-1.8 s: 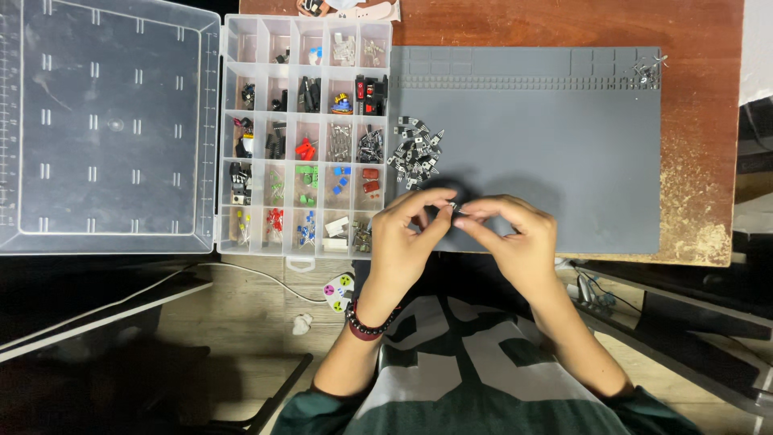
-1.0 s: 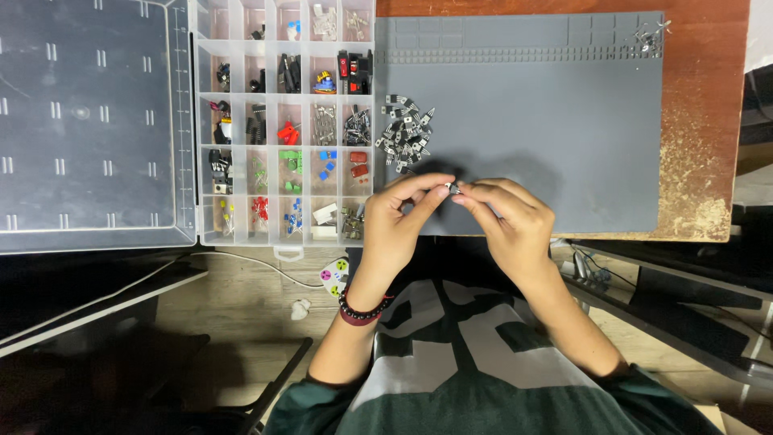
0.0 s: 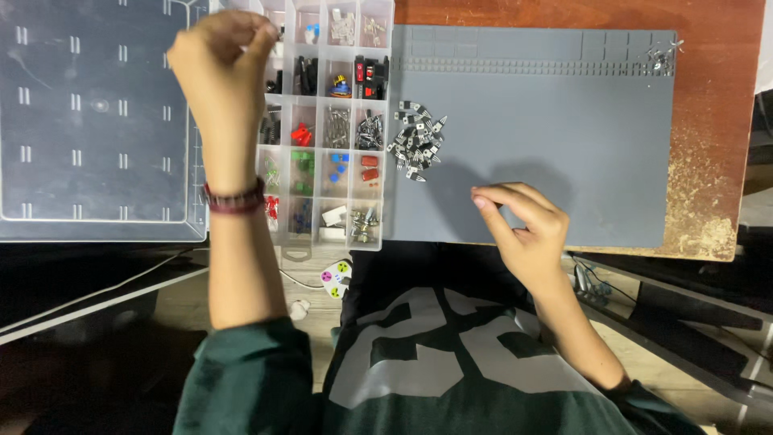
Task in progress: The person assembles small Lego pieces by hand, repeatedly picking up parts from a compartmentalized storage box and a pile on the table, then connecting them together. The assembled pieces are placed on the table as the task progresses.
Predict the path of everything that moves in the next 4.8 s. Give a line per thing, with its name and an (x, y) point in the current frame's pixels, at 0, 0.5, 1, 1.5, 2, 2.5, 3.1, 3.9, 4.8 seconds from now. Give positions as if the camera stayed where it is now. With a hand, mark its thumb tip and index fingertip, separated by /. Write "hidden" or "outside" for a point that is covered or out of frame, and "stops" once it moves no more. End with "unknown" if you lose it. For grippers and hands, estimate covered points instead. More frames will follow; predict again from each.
left hand: (267, 26)/(273, 30) (277, 37)/(280, 38) (406, 161)/(415, 151) (457, 173)/(456, 172) (449, 175)/(448, 173) (451, 177)/(455, 172) (451, 178)/(452, 175) (472, 181)/(472, 169) (266, 23)/(262, 11)
right hand: (479, 195)/(475, 196) (461, 188)/(459, 183) (428, 176)/(426, 174) (467, 169)/(468, 172) (464, 178)/(469, 167) (464, 175)/(466, 175) (464, 178)/(466, 178) (473, 176)/(472, 178) (460, 181)/(460, 186)

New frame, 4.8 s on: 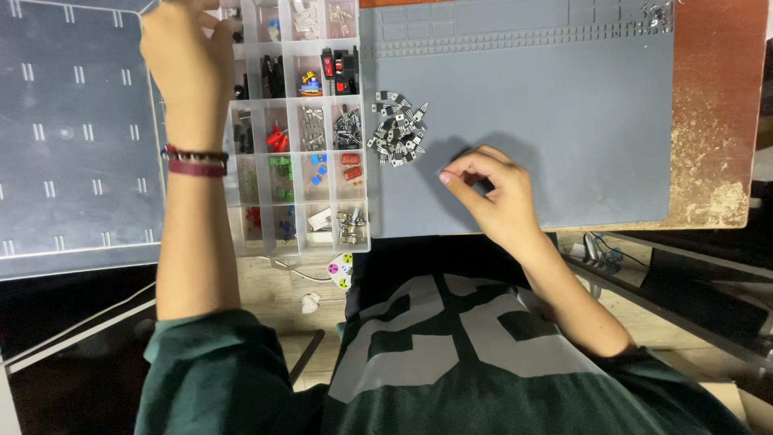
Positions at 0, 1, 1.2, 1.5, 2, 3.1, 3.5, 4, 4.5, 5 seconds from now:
small black and silver transistor: hidden (416, 139) (425, 164) (441, 172) (456, 183) (463, 181) (431, 194) (306, 106) hidden hidden
left hand: (224, 24)/(218, 12) (391, 171)/(390, 155) (427, 173)/(420, 160) (441, 180)/(443, 172) (449, 177)/(457, 203) (458, 190)/(457, 176) (427, 195)/(429, 187) (306, 103)/(309, 100) (198, 32)/(212, 14) (344, 153)/(364, 143)
right hand: (445, 175)/(445, 180) (430, 136)/(420, 135) (431, 158)/(423, 155) (452, 165)/(445, 170) (461, 181)/(463, 177) (473, 177)/(468, 177) (437, 195)/(437, 193) (442, 196)/(442, 196) (443, 200)/(443, 202) (438, 123)/(423, 106)

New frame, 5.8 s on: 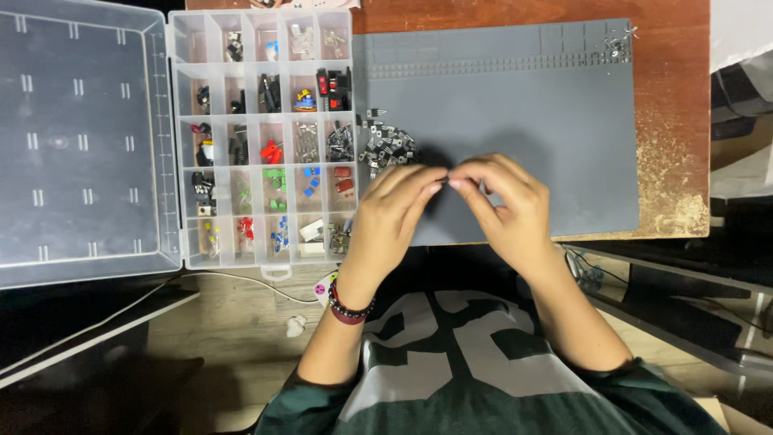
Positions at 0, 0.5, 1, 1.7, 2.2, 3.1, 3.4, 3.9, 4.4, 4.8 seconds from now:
small black and silver transistor: hidden hidden hidden hidden hidden hidden hidden hidden (427, 175) (443, 180)
left hand: (437, 187)/(448, 172) (439, 180)/(453, 178) (443, 182)/(453, 181) (446, 190)/(454, 176) (444, 196)/(446, 179) (222, 45)/(219, 36) (258, 73)/(248, 63) (374, 189)/(373, 175) (426, 181)/(426, 174) (438, 186)/(439, 176)
right hand: (450, 177)/(448, 174) (462, 181)/(457, 185) (467, 183)/(462, 182) (471, 170)/(460, 180) (459, 182)/(444, 193) (416, 210)/(424, 224) (392, 154)/(393, 140) (372, 133)/(375, 132) (435, 176)/(433, 176) (456, 177)/(454, 174)

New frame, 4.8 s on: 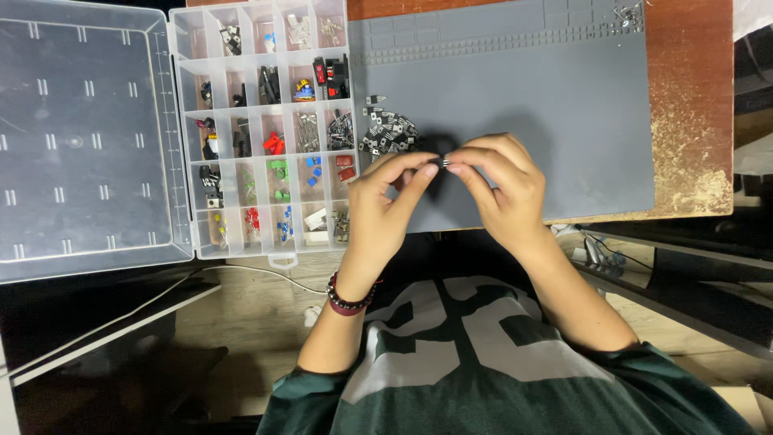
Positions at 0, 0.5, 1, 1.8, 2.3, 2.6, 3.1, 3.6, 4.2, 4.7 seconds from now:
small black and silver transistor: (438, 162) (438, 167) (437, 167) (429, 168) (430, 170) (418, 166) (412, 169) hidden hidden hidden
left hand: (433, 168)/(434, 158) (429, 163)/(434, 162) (433, 171)/(432, 157) (426, 171)/(423, 155) (425, 173)/(425, 160) (412, 169)/(413, 158) (412, 172)/(411, 156) (265, 85)/(260, 89) (231, 62)/(234, 54) (390, 167)/(391, 159)
right hand: (452, 159)/(449, 155) (448, 163)/(446, 160) (443, 166)/(443, 163) (432, 172)/(437, 164) (436, 169)/(431, 178) (420, 171)/(425, 167) (417, 169)/(421, 163) (427, 179)/(429, 180) (429, 162)/(432, 160) (420, 151)/(424, 142)

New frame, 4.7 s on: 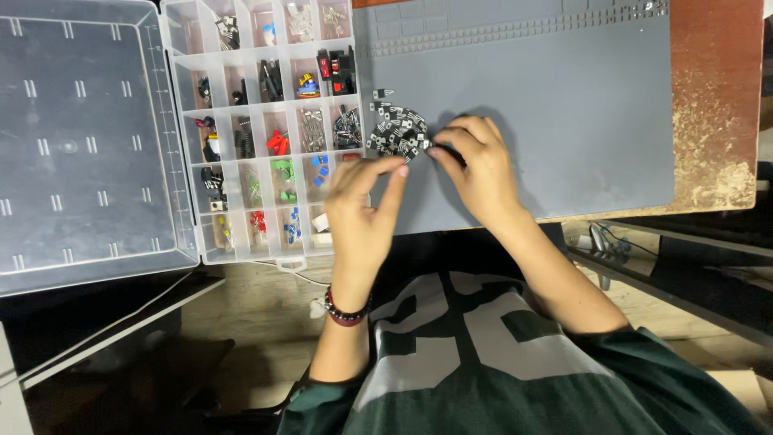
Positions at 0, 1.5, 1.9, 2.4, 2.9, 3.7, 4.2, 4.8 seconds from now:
small black and silver transistor: (426, 144) (435, 174) (438, 174) (437, 176) (432, 180) (425, 185) (429, 189) hidden
left hand: (403, 169)/(404, 160) (427, 173)/(430, 169) (433, 175)/(431, 167) (432, 175)/(434, 168) (427, 190)/(428, 177) (418, 184)/(418, 174) (421, 182)/(427, 171) (238, 47)/(247, 55)
right hand: (431, 148)/(436, 138) (447, 174)/(443, 169) (450, 172)/(447, 168) (445, 173)/(439, 174) (440, 178)/(431, 184) (434, 181)/(429, 197) (441, 175)/(433, 197) (431, 190)/(436, 212)

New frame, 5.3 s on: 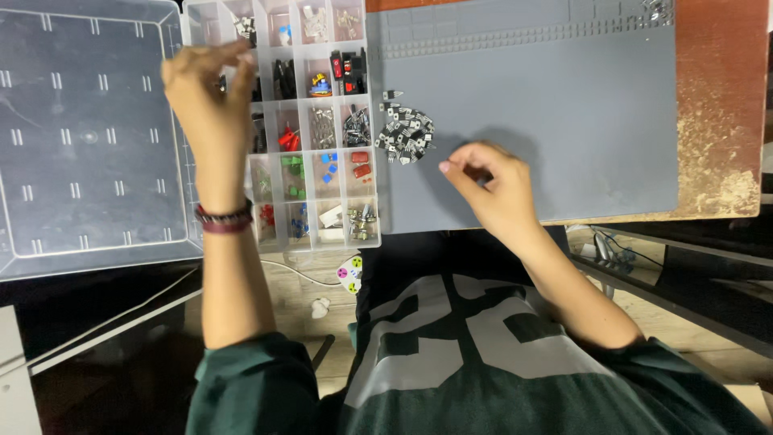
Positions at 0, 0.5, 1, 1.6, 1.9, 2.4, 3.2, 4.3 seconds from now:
small black and silver transistor: hidden (424, 147) (437, 167) (441, 176) (451, 177) (455, 179) (454, 179) (442, 178)
left hand: (252, 57)/(246, 42) (380, 166)/(377, 147) (424, 180)/(419, 163) (436, 180)/(437, 174) (445, 179)/(450, 173) (446, 173)/(455, 183) (444, 168)/(455, 183) (430, 174)/(435, 176)
right hand: (444, 165)/(449, 171) (423, 159)/(419, 151) (447, 158)/(442, 156) (450, 173)/(446, 167) (460, 169)/(455, 170) (468, 173)/(461, 180) (460, 180)/(461, 171) (435, 185)/(444, 164)

